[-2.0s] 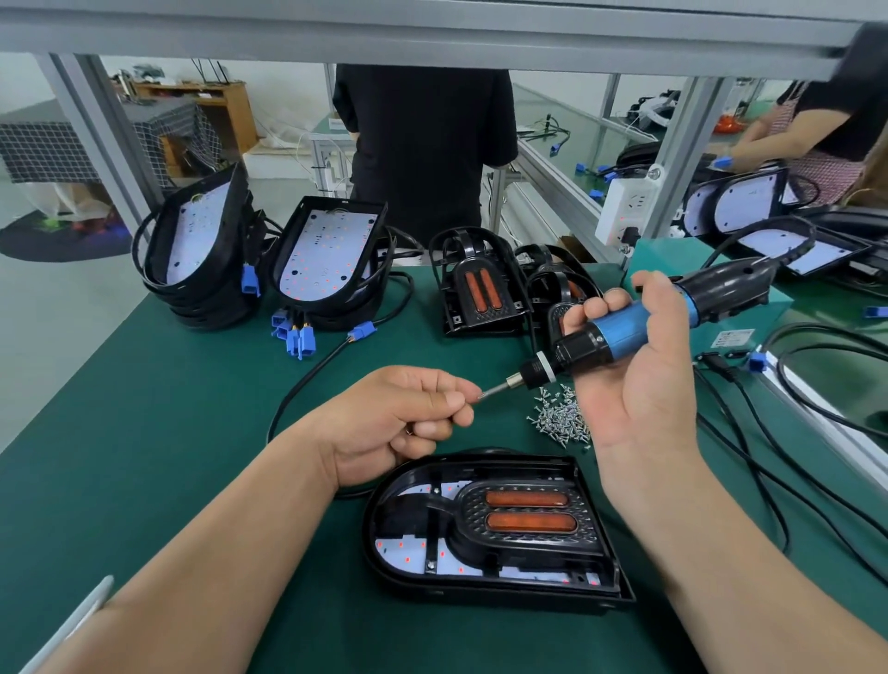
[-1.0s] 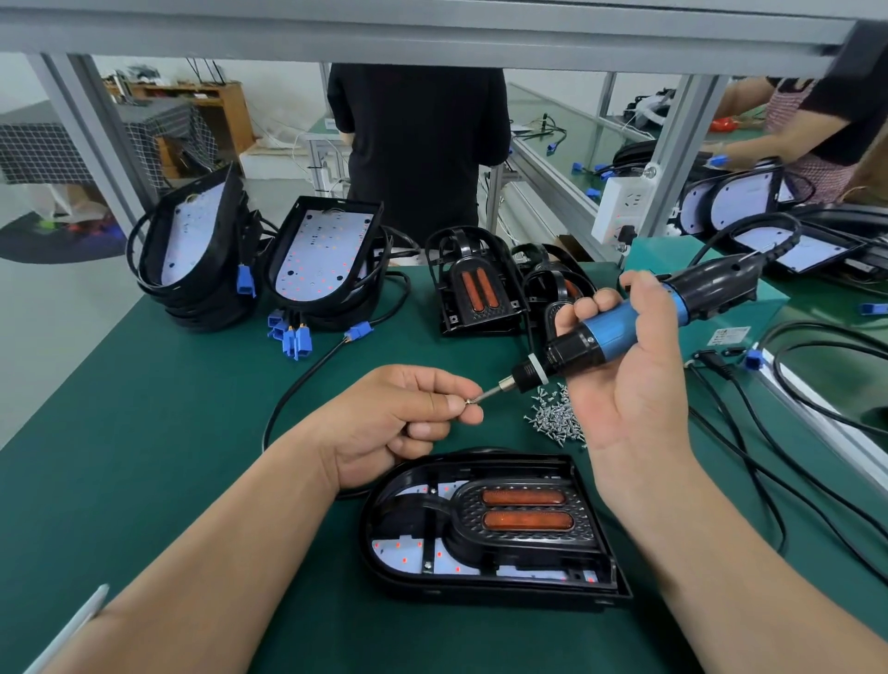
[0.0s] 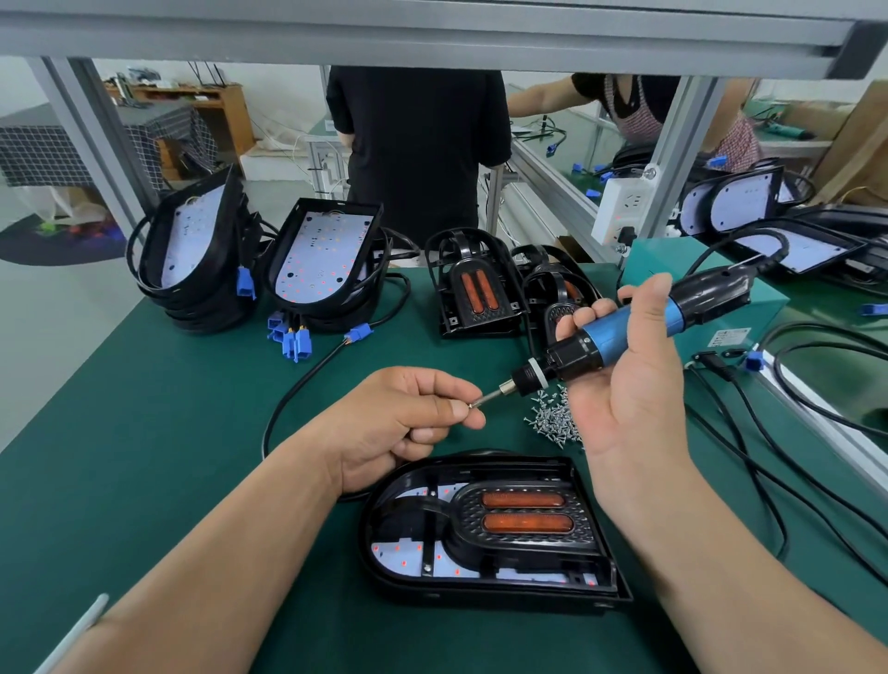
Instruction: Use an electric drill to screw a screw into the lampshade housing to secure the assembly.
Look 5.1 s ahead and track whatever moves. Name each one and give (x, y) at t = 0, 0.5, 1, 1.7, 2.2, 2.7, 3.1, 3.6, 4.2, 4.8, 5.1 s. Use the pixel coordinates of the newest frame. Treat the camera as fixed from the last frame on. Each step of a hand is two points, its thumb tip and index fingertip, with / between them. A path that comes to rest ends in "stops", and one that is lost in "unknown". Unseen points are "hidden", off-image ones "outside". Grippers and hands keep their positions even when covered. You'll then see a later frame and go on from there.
blue and black electric screwdriver: (616, 333) (612, 334) (605, 335) (651, 335) (672, 344) (714, 332) (704, 333) (692, 337) (689, 342) (765, 325) (785, 343)
assembled black lampshade with orange strips: (490, 529) (490, 529) (490, 529) (487, 527) (479, 489) (472, 477) (473, 477) (474, 478) (475, 479) (469, 473) (463, 473)
small silver screw: (470, 407) (472, 408) (468, 404) (505, 412) (527, 436) (561, 462) (569, 481) (567, 490) (567, 502) hidden hidden
left hand: (460, 417)/(472, 403) (460, 417)/(470, 403) (458, 413)/(471, 404) (495, 449)/(483, 461) (473, 435)/(449, 444) (460, 420)/(439, 426) (462, 420)/(442, 427) (463, 422)/(438, 430) (467, 418)/(444, 428) (463, 414)/(447, 420) (461, 413)/(444, 425)
right hand: (649, 279)/(617, 295) (607, 293)/(604, 307) (614, 294)/(598, 306) (656, 284)/(643, 300) (673, 292)/(658, 304) (715, 276)/(696, 276) (692, 283)/(671, 273) (671, 290)/(652, 274) (652, 312)/(650, 299) (798, 263)/(734, 291) (808, 270)/(748, 314)

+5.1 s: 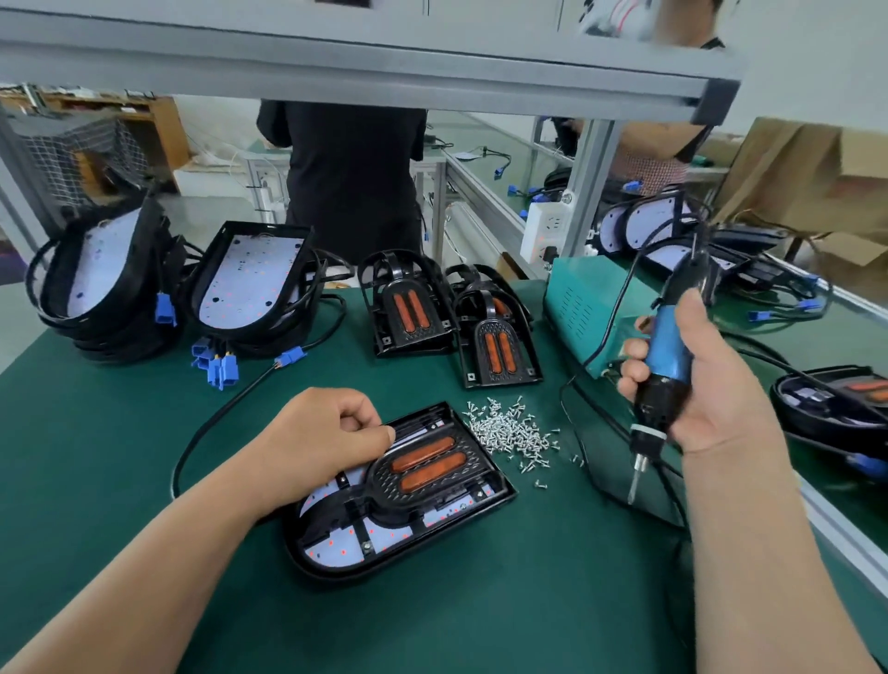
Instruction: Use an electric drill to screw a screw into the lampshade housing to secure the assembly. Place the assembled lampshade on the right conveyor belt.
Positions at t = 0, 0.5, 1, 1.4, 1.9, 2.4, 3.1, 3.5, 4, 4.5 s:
blue and black electric screwdriver: (670, 350) (647, 372) (618, 393) (611, 401) stops
assembled black lampshade with orange strips: (395, 491) (394, 492) (393, 492) (395, 493) (399, 492) (399, 490) (391, 470) (386, 447) (377, 378) (372, 369)
left hand: (392, 432)/(374, 444) (393, 435)/(370, 448) (392, 434)/(371, 446) (394, 434)/(374, 448) (402, 406)/(372, 442) (253, 388)/(248, 407) (364, 412)/(358, 433) (386, 400)/(399, 411) (341, 336)/(383, 350) (326, 332)/(379, 340)
right hand: (685, 287)/(643, 326) (618, 362)/(627, 374) (579, 407)/(619, 376) (576, 396)/(613, 369) (468, 417)/(469, 390) (447, 461)/(447, 389) (442, 420)/(428, 367) (433, 389)/(447, 335) (393, 392)/(375, 385) (393, 395)/(369, 394)

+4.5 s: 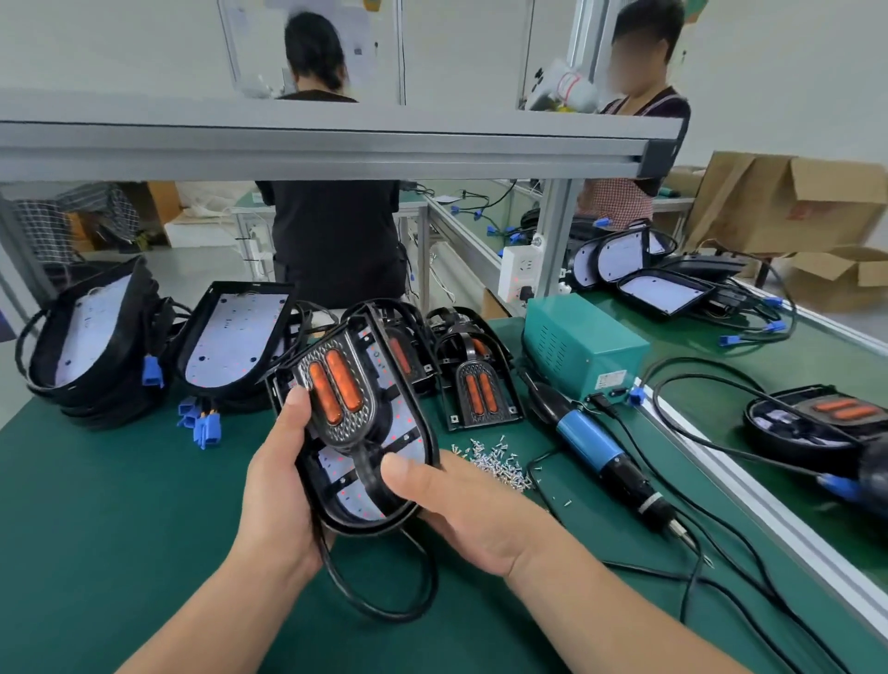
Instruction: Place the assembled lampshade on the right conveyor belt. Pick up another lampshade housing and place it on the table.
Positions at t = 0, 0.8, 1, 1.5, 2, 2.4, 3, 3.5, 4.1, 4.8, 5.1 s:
assembled black lampshade with orange strips: (352, 422) (355, 409) (374, 396) (642, 286) outside outside outside outside hidden hidden hidden
left hand: (307, 390)/(360, 392) (307, 387)/(348, 403) (316, 387)/(361, 396) (354, 414)/(395, 417) (405, 450)/(433, 440) (408, 453)/(434, 449) stops
right hand: (371, 450)/(351, 447) (386, 461)/(376, 433) (406, 439)/(392, 409) (639, 320)/(611, 306) outside outside outside outside unknown

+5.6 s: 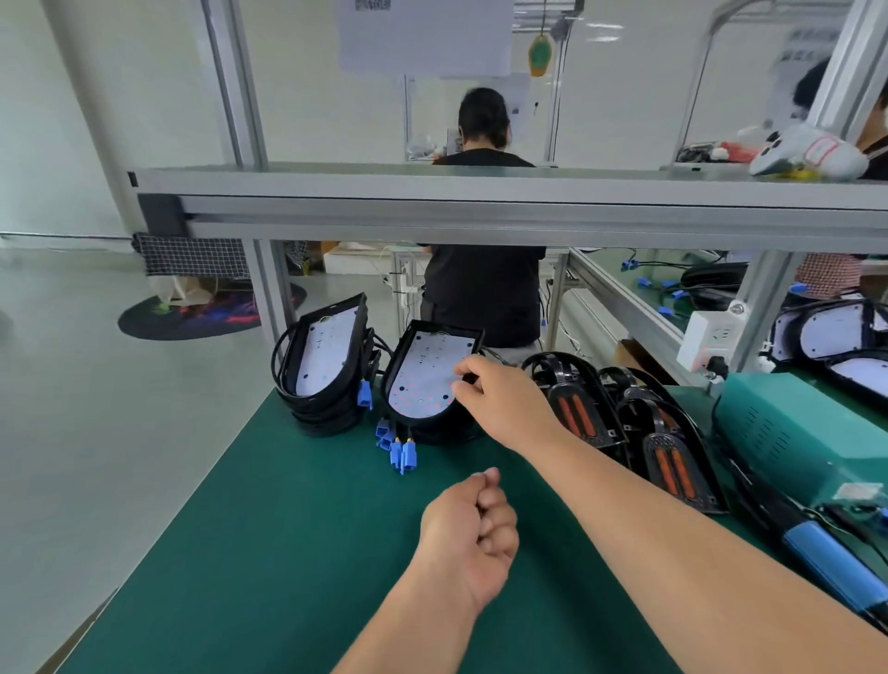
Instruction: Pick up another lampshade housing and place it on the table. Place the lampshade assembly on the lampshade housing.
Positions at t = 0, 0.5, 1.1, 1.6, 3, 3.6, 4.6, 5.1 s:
black lampshade housing with white LED board: (430, 372) (440, 360) (517, 469) (528, 576) (557, 644) (560, 647) (556, 653) (556, 644)
black lampshade insert with orange strips: (669, 456) (669, 456) (669, 456) (669, 456) (672, 443) (611, 572) (568, 660) (565, 650)
left hand: (488, 485)/(500, 481) (484, 480)/(489, 482) (470, 471)/(479, 472) (513, 533)/(487, 546) (564, 558)/(523, 585) (544, 552)/(533, 568) (565, 543)/(513, 582) (567, 547)/(503, 573)
right hand: (456, 381)/(457, 373) (470, 384)/(469, 390) (554, 544)/(555, 547) outside/(520, 650) (652, 477)/(658, 409) (648, 655)/(587, 507) outside/(529, 625) outside/(529, 623)

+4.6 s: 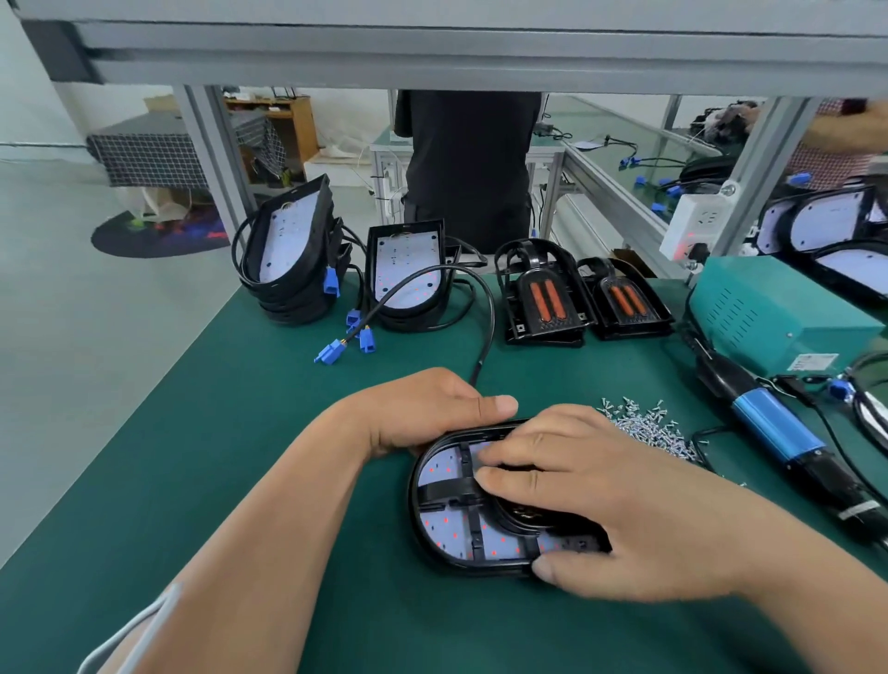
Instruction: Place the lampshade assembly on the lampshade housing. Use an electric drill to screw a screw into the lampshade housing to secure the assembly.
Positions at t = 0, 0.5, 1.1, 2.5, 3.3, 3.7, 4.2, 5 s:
blue and black electric screwdriver: (777, 425) (777, 425) (776, 423) (791, 302) (691, 333) (680, 323) (673, 319) (745, 330)
black lampshade housing with white LED board: (508, 497) (508, 491) (522, 503) stops
black lampshade insert with orange strips: (516, 500) (517, 495) (560, 488) stops
small silver screw: hidden hidden hidden hidden hidden (524, 400) (522, 407) (572, 403)
left hand: (520, 404)/(470, 441) (523, 408)/(462, 434) (510, 393)/(493, 437) (505, 392)/(519, 396) (513, 401)/(522, 402) (514, 413)/(527, 411) (514, 413)/(528, 405) (537, 436)/(529, 444)
right hand: (531, 551)/(479, 470) (516, 542)/(481, 471) (758, 422)/(787, 401) (757, 270)/(753, 281) (656, 305)/(668, 304) (636, 303)/(652, 290) (629, 300)/(648, 287) (720, 284)/(719, 297)

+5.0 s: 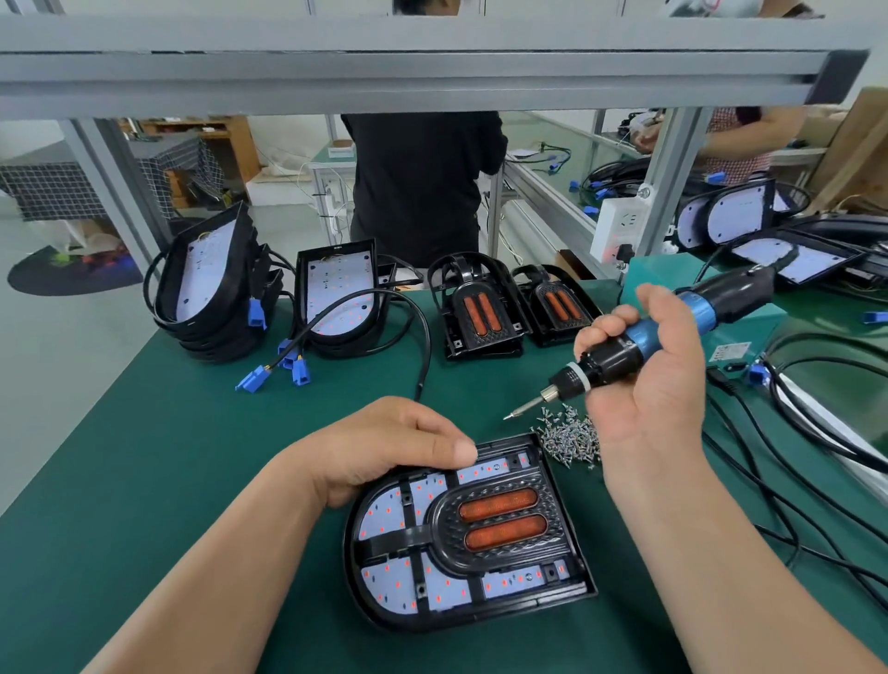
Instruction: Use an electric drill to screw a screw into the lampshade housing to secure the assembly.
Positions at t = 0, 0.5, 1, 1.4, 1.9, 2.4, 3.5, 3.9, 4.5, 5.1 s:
blue and black electric screwdriver: (655, 333) (637, 309) (619, 311) (608, 315) (577, 322) (560, 320) (620, 327) (622, 328) (626, 330) (617, 331)
black lampshade housing with white LED board: (465, 535) (474, 532) (475, 535) (476, 534) (478, 533) (479, 532) (485, 555) stops
small silver screw: (508, 418) (520, 460) (513, 461) (516, 462) (508, 465) (507, 466) hidden hidden hidden hidden
left hand: (470, 460)/(468, 465) (478, 460)/(463, 477) (476, 463)/(462, 479) (476, 464)/(462, 481) (472, 464)/(455, 482) (474, 465)/(451, 482) (447, 401)/(468, 424) (448, 418)/(476, 413) (453, 432)/(476, 429) (456, 435)/(477, 428)
right hand: (631, 289)/(633, 301) (593, 288)/(592, 269) (576, 298)/(574, 277) (562, 304)/(562, 281) (528, 317)/(526, 279) (508, 335)/(514, 295) (583, 297)/(586, 284) (587, 300)/(593, 285) (598, 292)/(602, 293) (590, 296)/(595, 294)

